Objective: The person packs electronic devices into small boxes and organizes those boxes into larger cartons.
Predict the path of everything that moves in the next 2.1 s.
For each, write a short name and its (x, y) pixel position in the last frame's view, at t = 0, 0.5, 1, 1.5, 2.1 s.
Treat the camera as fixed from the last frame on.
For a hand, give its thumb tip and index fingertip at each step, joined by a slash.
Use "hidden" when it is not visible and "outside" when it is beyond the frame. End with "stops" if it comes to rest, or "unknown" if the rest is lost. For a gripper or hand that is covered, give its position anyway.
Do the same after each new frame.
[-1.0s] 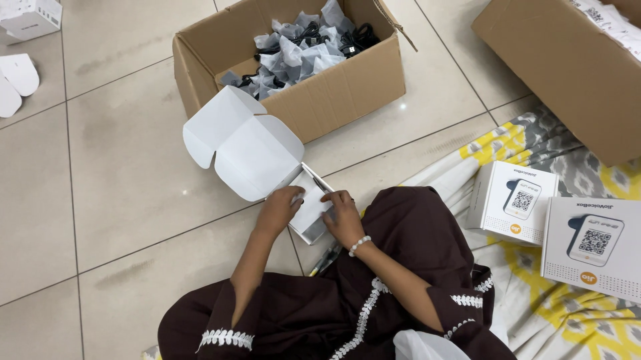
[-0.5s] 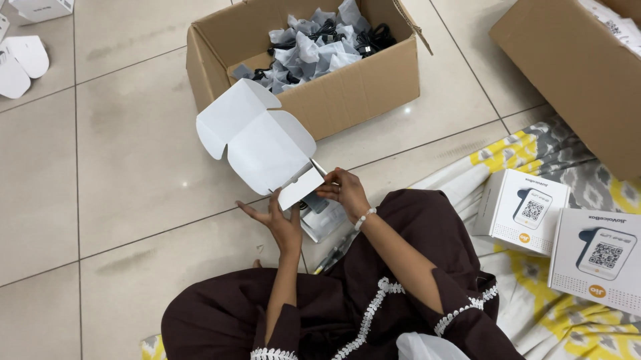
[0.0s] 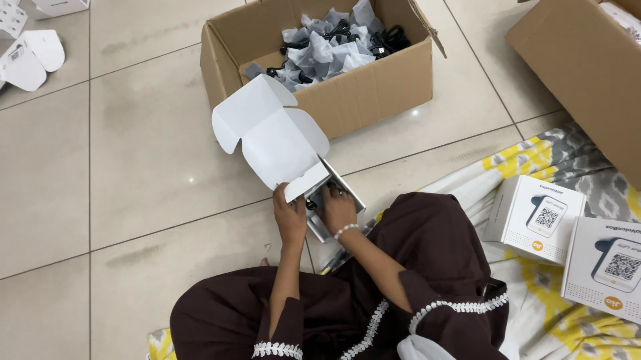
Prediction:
coiled black cable: (311, 204) (311, 204) (318, 200) (330, 198) hidden
plastic-wrapped power adapter: (336, 192) (348, 181) hidden hidden hidden
left hand: (300, 196)/(287, 183) (300, 194)/(284, 182) (299, 192)/(285, 180) (302, 195)/(286, 181) (331, 207)/(317, 199)
right hand: (316, 208)/(323, 192) (344, 167)/(357, 184) (326, 205)/(323, 202) (335, 209)/(341, 203) (354, 167)/(351, 157)

